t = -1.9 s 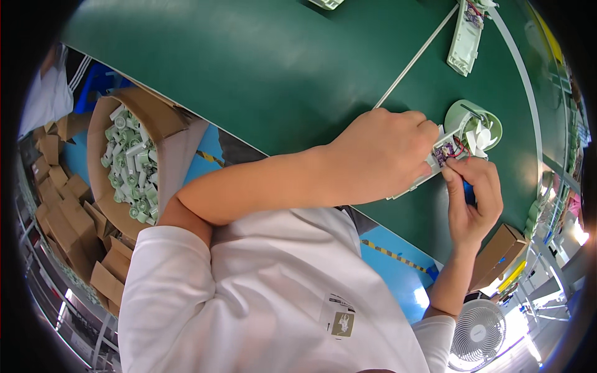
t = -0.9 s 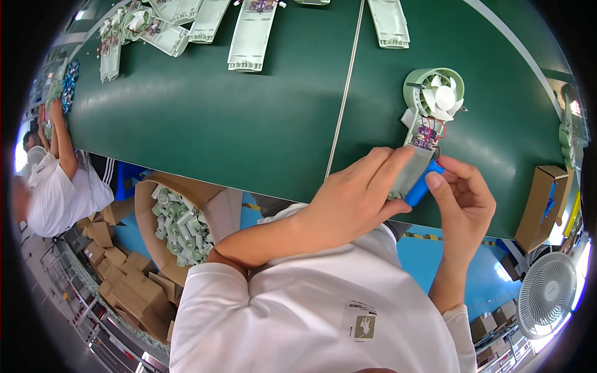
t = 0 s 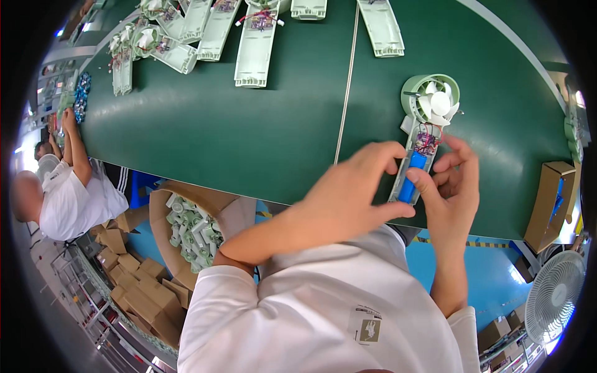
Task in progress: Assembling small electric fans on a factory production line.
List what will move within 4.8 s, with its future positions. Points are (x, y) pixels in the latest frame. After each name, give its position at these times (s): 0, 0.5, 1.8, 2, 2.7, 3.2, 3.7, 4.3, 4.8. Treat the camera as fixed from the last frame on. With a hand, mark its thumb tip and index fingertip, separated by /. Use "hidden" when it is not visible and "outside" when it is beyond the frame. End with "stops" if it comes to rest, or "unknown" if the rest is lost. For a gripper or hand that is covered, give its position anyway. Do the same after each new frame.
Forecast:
mint green handheld fan body: (425, 142) (425, 141) outside outside hidden hidden hidden hidden hidden
blue cylindrical battery: (412, 177) (412, 182) outside outside hidden hidden hidden hidden hidden
mint green handheld fan body: (379, 19) (379, 19) (379, 19) (375, 6) (421, 161) (413, 165) (414, 162) stops
left hand: (402, 205)/(400, 152) (430, 142)/(407, 161) outside (371, 40)/(360, 22) (423, 209)/(415, 185) (418, 184)/(413, 177) (414, 186)/(409, 157) (418, 181)/(413, 149) (421, 183)/(416, 153)
right hand: (409, 171)/(440, 139) (412, 169)/(422, 154) (413, 68)/(418, 61) (377, 59)/(392, 71) (450, 191)/(447, 191) (442, 178)/(436, 175) (433, 174)/(436, 170) (437, 166)/(441, 163) (434, 168)/(439, 165)

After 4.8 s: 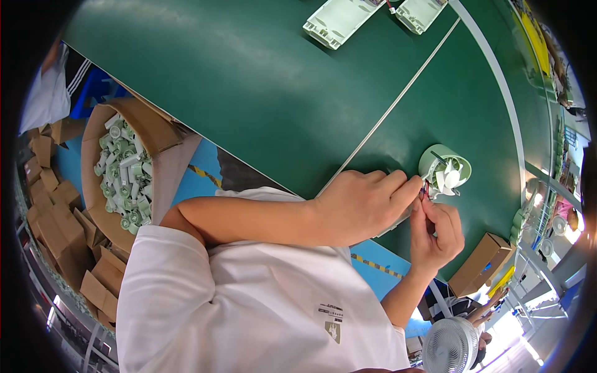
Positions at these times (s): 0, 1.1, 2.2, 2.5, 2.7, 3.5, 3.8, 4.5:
mint green handheld fan body: (427, 190) (428, 197) (433, 198) (426, 195) (426, 195) (428, 194) (433, 180) (431, 184)
left hand: (398, 207)/(410, 181) (399, 212)/(409, 208) (398, 246)/(409, 227) (389, 230)/(398, 222) (389, 230)/(398, 223) (387, 229)/(394, 224) (389, 219)/(407, 212) (387, 218)/(404, 207)
right hand: (416, 200)/(424, 199) (424, 204)/(409, 204) (438, 209)/(435, 208) (434, 207)/(433, 205) (429, 207)/(432, 207) (427, 203)/(426, 202) (429, 200)/(427, 187) (496, 253)/(498, 256)

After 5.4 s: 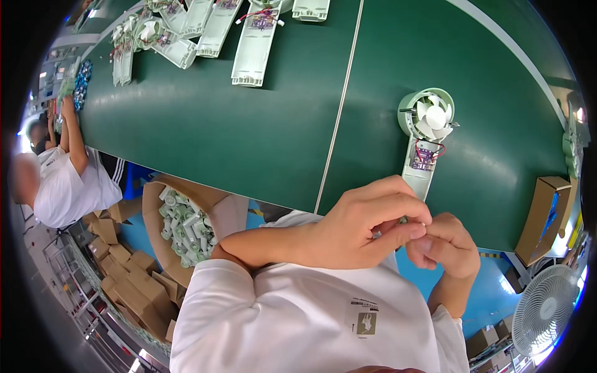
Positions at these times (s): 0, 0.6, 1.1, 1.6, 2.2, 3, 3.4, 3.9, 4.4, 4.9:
mint green handheld fan body: (424, 155) (425, 156) (432, 157) (435, 154) (434, 151) (436, 157) (431, 155) (433, 155) (423, 157) (460, 66)
blue cylindrical battery: hidden (466, 201) (464, 193) (469, 183) (464, 201) (441, 208) (431, 196) (424, 205) (412, 198) (449, 92)
left hand: (412, 231)/(430, 217) (419, 212)/(424, 198) (417, 217)/(411, 202) (413, 214)/(410, 203) (414, 205)/(405, 206) (409, 227)/(422, 192) (407, 227)/(426, 176) (408, 228)/(425, 166) (431, 174)/(408, 177) (449, 52)/(430, 64)
right hand: (420, 245)/(414, 258) (443, 190)/(445, 183) (443, 174)/(447, 167) (443, 169)/(452, 164) (442, 168)/(441, 169) (435, 205)/(446, 181) (428, 195)/(443, 179) (426, 187)/(436, 175) (412, 190)/(427, 171) (458, 130)/(462, 120)

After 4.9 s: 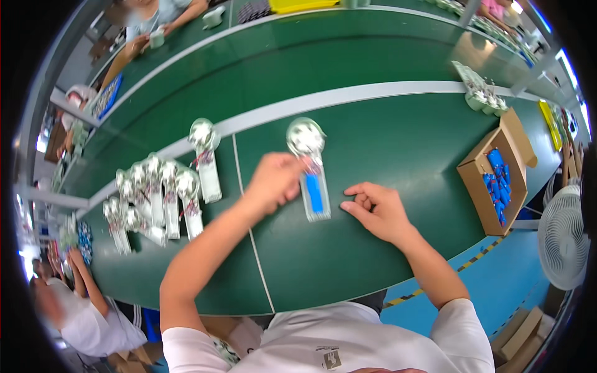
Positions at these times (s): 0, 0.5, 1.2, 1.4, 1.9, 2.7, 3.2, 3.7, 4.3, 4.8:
mint green handheld fan body: (312, 168) (240, 65) (233, 68) (233, 68) hidden hidden hidden hidden hidden hidden
blue cylindrical battery: (314, 193) (245, 71) (239, 73) (239, 73) hidden hidden hidden hidden hidden hidden
mint green handheld fan body: (206, 159) (220, 162) (239, 166) (311, 218) (337, 264) (345, 261) (349, 260) (344, 245) (342, 246) (331, 254)
left hand: (310, 155)/(303, 175) (227, 57)/(226, 65) (249, 132)/(239, 130) (330, 189)/(303, 185) (334, 300)/(311, 288) (335, 291)/(324, 285) (346, 284)/(321, 258) (345, 270)/(328, 251) (339, 268)/(325, 250) (327, 282)/(321, 277)
right hand: (348, 205)/(347, 196) (341, 205)/(343, 207) (360, 191)/(360, 195) (368, 193)/(366, 195) (351, 270)/(350, 273) (346, 281)/(346, 275) (358, 256)/(358, 251) (356, 248)/(355, 245) (345, 254)/(346, 250) (346, 260)/(341, 262)

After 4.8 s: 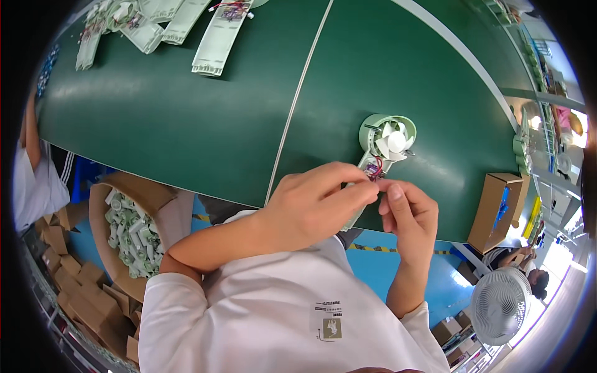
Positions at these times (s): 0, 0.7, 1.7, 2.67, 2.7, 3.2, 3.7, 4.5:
mint green handheld fan body: (374, 168) (378, 169) (395, 159) (394, 159) (394, 159) (395, 161) (398, 158) (377, 145)
left hand: (364, 198)/(367, 189) (371, 200)/(375, 189) (378, 186)/(389, 162) (381, 186)/(390, 158) (382, 186)/(391, 157) (381, 185)/(391, 156) (381, 185)/(393, 157) (344, 170)/(354, 146)
right hand: (395, 185)/(379, 183) (391, 186)/(383, 189) (411, 179)/(410, 174) (410, 175)/(412, 170) (410, 175)/(412, 170) (403, 176)/(408, 171) (416, 166)/(414, 161) (495, 194)/(499, 200)

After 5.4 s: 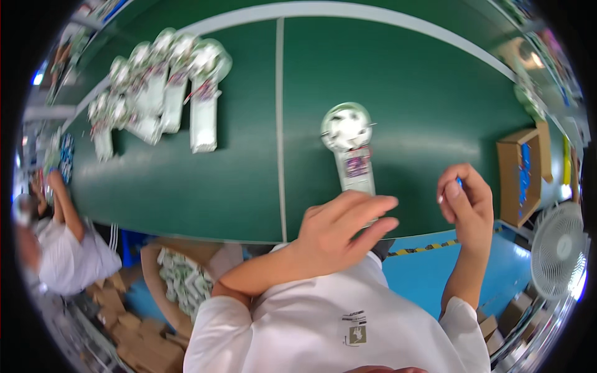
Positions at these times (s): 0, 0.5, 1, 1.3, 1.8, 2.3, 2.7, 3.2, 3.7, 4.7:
mint green handheld fan body: (354, 163) (354, 163) (354, 163) (365, 161) (367, 159) (367, 156) (367, 159) (355, 159) stops
blue cylindrical battery: (459, 183) (406, 195) (410, 198) (414, 177) (407, 176) (406, 167) (404, 186) (380, 190) (372, 196) (362, 194)
left hand: (386, 216)/(388, 193) (375, 214)/(369, 204) (371, 207)/(365, 195) (379, 225)/(376, 207) (372, 220)/(375, 205) (364, 218)/(372, 207) (368, 222)/(371, 207) (366, 228)/(360, 183) (366, 231)/(359, 182) (355, 221)/(345, 167)
right hand: (452, 178)/(445, 177) (386, 196)/(390, 193) (389, 198)/(389, 192) (391, 172)/(393, 167) (389, 168)/(387, 164) (384, 161)/(388, 155) (396, 176)/(387, 161) (380, 190)/(383, 162) (375, 194)/(380, 170) (367, 188)/(391, 148)

